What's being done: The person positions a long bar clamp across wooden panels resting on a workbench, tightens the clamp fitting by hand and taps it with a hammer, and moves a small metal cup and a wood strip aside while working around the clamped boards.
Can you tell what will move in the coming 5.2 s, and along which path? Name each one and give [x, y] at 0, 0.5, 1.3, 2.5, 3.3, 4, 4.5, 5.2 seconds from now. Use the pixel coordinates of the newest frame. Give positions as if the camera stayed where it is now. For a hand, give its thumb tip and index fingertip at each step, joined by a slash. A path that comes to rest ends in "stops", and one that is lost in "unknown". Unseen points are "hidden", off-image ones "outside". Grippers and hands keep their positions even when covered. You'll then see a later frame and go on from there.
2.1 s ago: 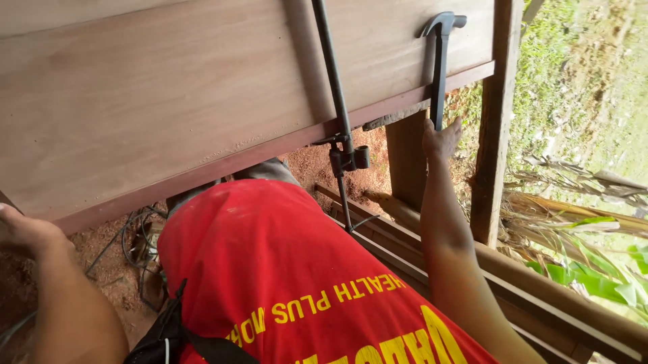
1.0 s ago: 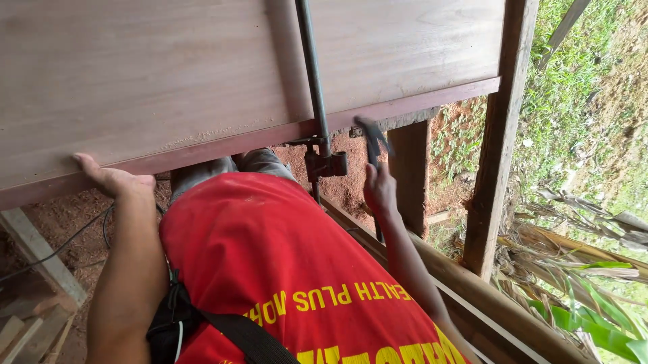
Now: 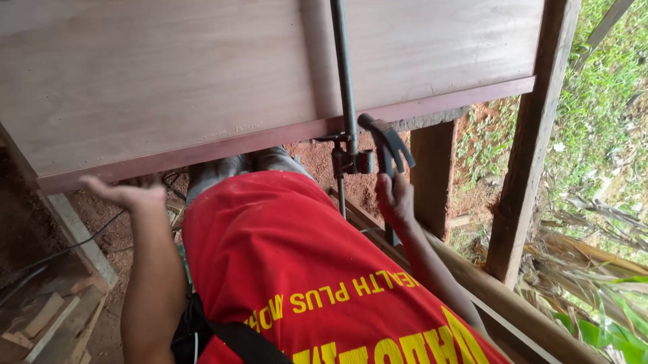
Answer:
black claw hammer: [386, 167] [384, 180] [351, 166] [267, 131] outside outside outside outside
left hand: [80, 183]/[100, 182] [67, 145]/[76, 144] [197, 187]/[189, 171] [7, 9]/[14, 4] outside outside outside outside
right hand: [383, 177]/[382, 183] [374, 186]/[368, 188] [345, 160]/[348, 169] [256, 122]/[263, 138] outside outside outside outside

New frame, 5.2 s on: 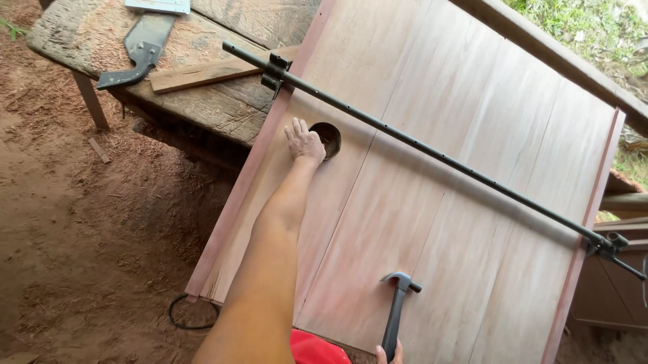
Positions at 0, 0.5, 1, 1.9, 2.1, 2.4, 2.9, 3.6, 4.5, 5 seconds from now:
black claw hammer: [395, 315] [391, 317] [388, 318] [400, 331] [401, 313] [394, 285] [393, 284] [392, 241] [318, 122] [349, 138]
left hand: [317, 144]/[309, 137] [320, 142]/[315, 139] [314, 142]/[311, 141] [275, 100]/[272, 102] [278, 102]/[275, 103] [282, 102]/[278, 103] [281, 101]/[278, 103] [285, 104]/[281, 103] [288, 104]/[284, 102] [305, 126]/[290, 116]

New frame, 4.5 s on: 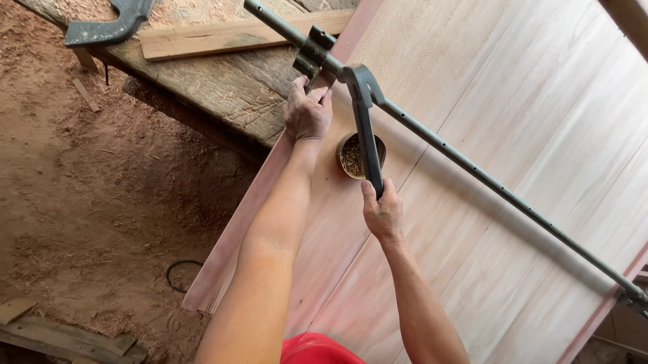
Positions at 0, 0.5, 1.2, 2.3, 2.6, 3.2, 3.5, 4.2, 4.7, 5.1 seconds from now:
black claw hammer: [367, 136] [401, 167] [378, 159] [361, 135] [359, 132] [370, 135] [407, 134] [366, 126] [364, 124] [373, 120]
small metal cup of nails: [356, 156] [364, 157] [342, 209] stops
left hand: [331, 94]/[326, 90] [350, 140]/[333, 122] [328, 105]/[316, 99] [331, 91]/[319, 98] [328, 94]/[318, 98] [310, 103]/[297, 102] stops
right hand: [363, 181]/[371, 190] [392, 211]/[390, 217] [375, 199]/[374, 205] [368, 174]/[375, 178] [366, 174]/[379, 180] [376, 175]/[385, 180] [387, 180]/[392, 175] [374, 167]/[385, 174] [372, 168]/[384, 172] [373, 162]/[381, 168]

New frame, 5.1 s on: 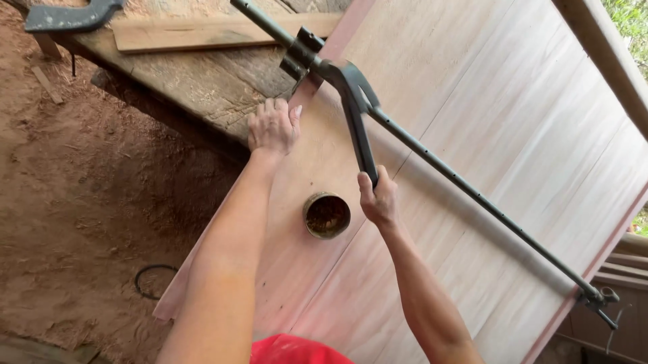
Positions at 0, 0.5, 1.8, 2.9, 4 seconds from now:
black claw hammer: [359, 131] [346, 136] [382, 323] [378, 345] [365, 334]
small metal cup of nails: [326, 215] [326, 215] [326, 215] [345, 169] [363, 208]
left hand: [298, 110]/[283, 112] [296, 109]/[281, 111] [227, 216]/[203, 213] [340, 175]/[344, 174] [354, 193]/[356, 185]
right hand: [360, 173]/[366, 178] [354, 176]/[362, 181] [354, 340]/[361, 353] outside outside/[352, 362]

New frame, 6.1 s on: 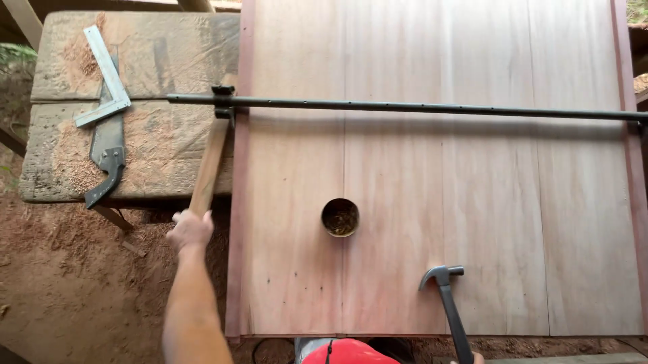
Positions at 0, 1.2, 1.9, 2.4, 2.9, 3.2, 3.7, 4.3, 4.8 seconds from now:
black claw hammer: [452, 311] [492, 351] outside outside outside outside outside outside outside
wood strip: [213, 157] hidden [440, 237] [442, 234] [445, 232] [547, 248] [583, 239] outside outside
right hand: [451, 350]/[465, 338] outside/[467, 362] outside outside outside outside outside outside outside

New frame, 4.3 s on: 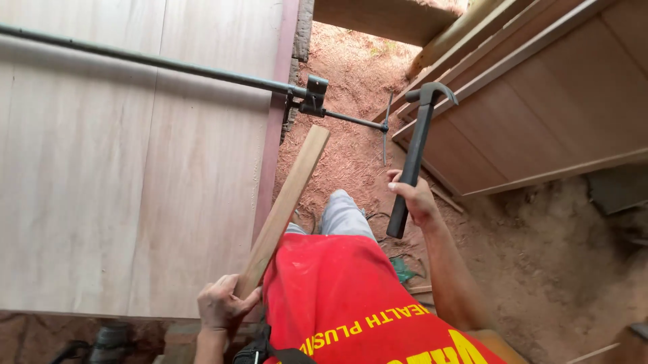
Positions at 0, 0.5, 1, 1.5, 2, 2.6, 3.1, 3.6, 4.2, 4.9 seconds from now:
black claw hammer: [415, 152] [338, 38] [271, 15] [275, 0] [275, 0] [275, 0] [275, 0] [275, 0] [275, 0] outside
wood strip: [280, 214] [315, 209] [328, 208] [332, 201] [342, 194] [333, 186] [324, 176] [312, 161] [297, 136] [303, 148]
long metal bar clamp: [137, 59] [137, 59] [137, 59] [137, 59] [183, 58] [211, 53] [215, 51] [215, 53] [218, 43] [216, 49]
left hand: [258, 288]/[240, 285] [323, 272]/[304, 276] [358, 257]/[341, 269] [376, 250]/[363, 263] [372, 240]/[355, 249] [363, 238]/[346, 246] [355, 224]/[339, 234] [341, 184]/[326, 201] [314, 149]/[294, 156] [319, 182]/[306, 184]
right hand: [392, 190]/[390, 187] [359, 77]/[366, 65] [309, 54]/[311, 49] [319, 80]/[325, 59] [314, 69]/[312, 80] [311, 72]/[315, 76] [318, 71]/[319, 75] [317, 72]/[319, 77] [319, 68]/[321, 70] [331, 30]/[333, 28]

